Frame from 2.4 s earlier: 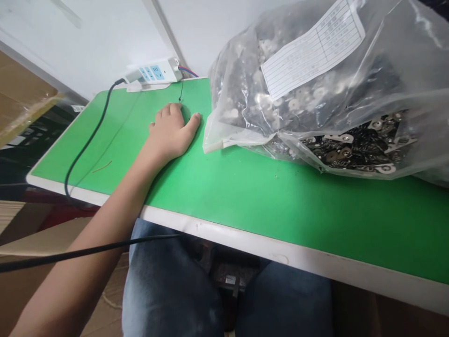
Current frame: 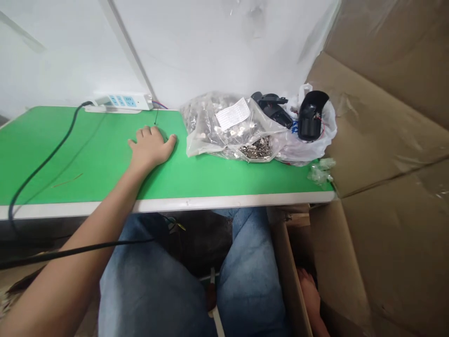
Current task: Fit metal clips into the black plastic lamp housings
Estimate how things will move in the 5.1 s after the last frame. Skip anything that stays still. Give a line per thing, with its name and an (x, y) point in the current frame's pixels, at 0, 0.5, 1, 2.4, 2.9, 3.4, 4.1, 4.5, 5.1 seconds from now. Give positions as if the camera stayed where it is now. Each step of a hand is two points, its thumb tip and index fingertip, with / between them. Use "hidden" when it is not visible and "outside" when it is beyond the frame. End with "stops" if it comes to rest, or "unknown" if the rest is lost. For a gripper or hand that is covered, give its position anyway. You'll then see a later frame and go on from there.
bunch of black plastic lamp housings with wires: hidden hidden (366, 319) hidden (138, 283) (45, 117) (136, 118) (135, 123) (145, 131)
left hand: (179, 134)/(165, 122) (176, 134)/(160, 125) (177, 134)/(162, 122) (165, 137)/(153, 133) (163, 140)/(152, 134) (134, 129)/(143, 127) (80, 133)/(97, 128) (102, 128)/(96, 123) (104, 129)/(100, 128)

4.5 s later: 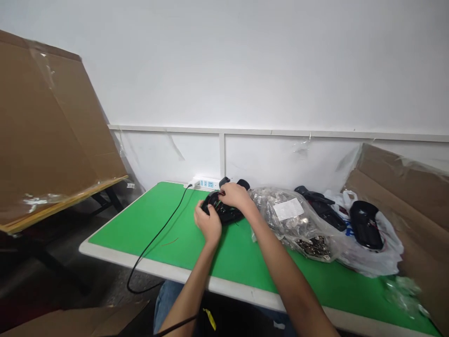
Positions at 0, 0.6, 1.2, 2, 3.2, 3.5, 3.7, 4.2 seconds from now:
bunch of black plastic lamp housings with wires: (224, 203) (231, 210) (229, 210) (222, 210) stops
black plastic lamp housing: hidden hidden (238, 197) (237, 201) (293, 209) (288, 206) (285, 203) (293, 202)
left hand: (208, 205)/(203, 200) (210, 207)/(204, 204) (213, 207)/(212, 203) (237, 211)/(232, 203) (284, 211)/(285, 194) (283, 210)/(276, 188) (282, 210)/(276, 191) (282, 209)/(280, 197)
right hand: (220, 197)/(221, 198) (227, 206)/(225, 194) (243, 182)/(243, 178) (240, 184)/(242, 181) unknown

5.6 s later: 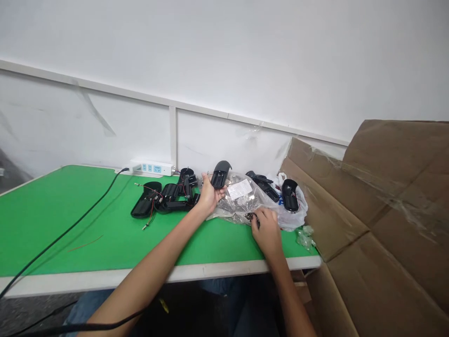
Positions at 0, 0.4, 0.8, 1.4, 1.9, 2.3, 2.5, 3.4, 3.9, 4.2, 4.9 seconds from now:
black plastic lamp housing: (220, 175) (223, 176) (226, 175) (229, 176) (229, 177) (229, 178) (229, 177) (224, 172) stops
left hand: (203, 171)/(220, 178) (212, 172)/(225, 180) (216, 172)/(226, 181) (221, 171)/(226, 180) (221, 171)/(226, 180) (221, 172)/(226, 181) (221, 172)/(226, 183) (235, 184)/(225, 176) (236, 186)/(226, 175) (235, 186)/(226, 174) (231, 182)/(223, 177)
right hand: (255, 216)/(251, 214) (256, 217)/(253, 214) (255, 216)/(252, 214) (255, 214)/(254, 215) (257, 212)/(254, 212) (260, 212)/(256, 211) (262, 213)/(258, 210) (234, 179)/(231, 180) (233, 180)/(236, 182) (233, 182)/(235, 183) (238, 179)/(238, 179)

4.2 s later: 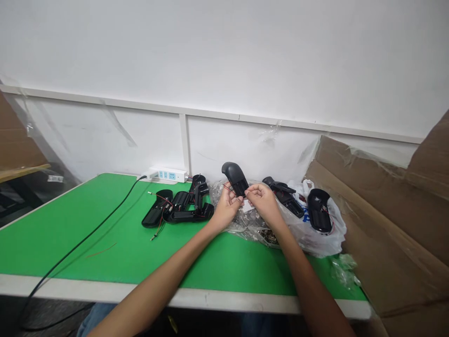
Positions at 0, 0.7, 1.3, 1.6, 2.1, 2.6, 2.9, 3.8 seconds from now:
left hand: (247, 197)/(237, 181) (242, 192)/(234, 185) (236, 192)/(234, 190) (237, 192)/(234, 190) (230, 181)/(237, 187) stops
right hand: (245, 191)/(248, 192) (250, 189)/(251, 188) (242, 199)/(239, 198) (240, 200)/(237, 198) stops

